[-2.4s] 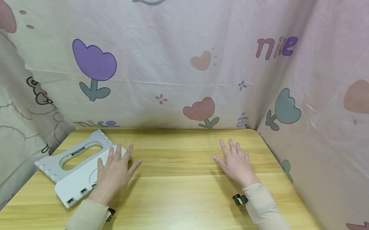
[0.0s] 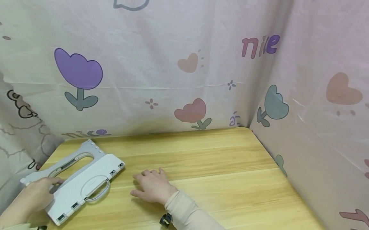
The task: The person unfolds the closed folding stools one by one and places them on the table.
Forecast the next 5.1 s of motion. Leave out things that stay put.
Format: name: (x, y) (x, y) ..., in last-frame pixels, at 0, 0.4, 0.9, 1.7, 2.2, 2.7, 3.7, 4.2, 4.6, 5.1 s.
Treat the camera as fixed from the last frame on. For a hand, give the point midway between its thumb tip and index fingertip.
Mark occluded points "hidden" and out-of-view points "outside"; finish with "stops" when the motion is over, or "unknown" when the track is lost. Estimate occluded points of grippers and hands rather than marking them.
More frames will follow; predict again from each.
grey and white folding stool: hidden hidden hidden (112, 172) (125, 172) (137, 171) (162, 170) (169, 169) stops
right hand: (125, 186) (126, 186) (129, 183) (139, 180) (153, 176) (166, 178) (189, 168) (197, 165) stops

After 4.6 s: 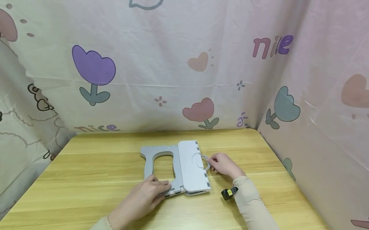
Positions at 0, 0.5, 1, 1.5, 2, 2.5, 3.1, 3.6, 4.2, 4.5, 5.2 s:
grey and white folding stool: (178, 166) (177, 166) (179, 163) (182, 160) (183, 158) (184, 158) (184, 157) (185, 157) (183, 155) (181, 155) (177, 154)
left hand: (163, 193) (161, 192) (159, 191) (165, 191) (167, 189) (169, 189) (170, 189) stops
right hand: (205, 165) (205, 165) (207, 154) (210, 146) (210, 139) (210, 136) (208, 135) (203, 135) (198, 135) (192, 137) (180, 146)

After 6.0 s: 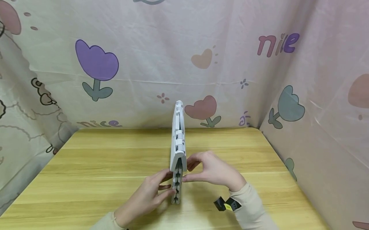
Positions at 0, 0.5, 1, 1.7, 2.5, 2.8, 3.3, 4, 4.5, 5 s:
left hand: (174, 185) (173, 184) (173, 186) (170, 186) (168, 183) (167, 182) (166, 181) (165, 179) (157, 169) (161, 138)
right hand: (178, 176) (174, 180) (176, 180) (178, 179) (191, 176) (193, 176) (197, 174) (203, 173) (205, 161) (198, 132)

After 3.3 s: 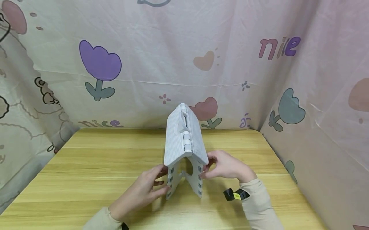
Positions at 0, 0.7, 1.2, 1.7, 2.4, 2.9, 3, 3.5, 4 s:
left hand: (167, 182) (166, 180) (159, 169) (163, 139) (173, 136) (173, 137) stops
right hand: (199, 175) (204, 174) (206, 162) (200, 133) (192, 133) (191, 133) (192, 134) (192, 135) (193, 137)

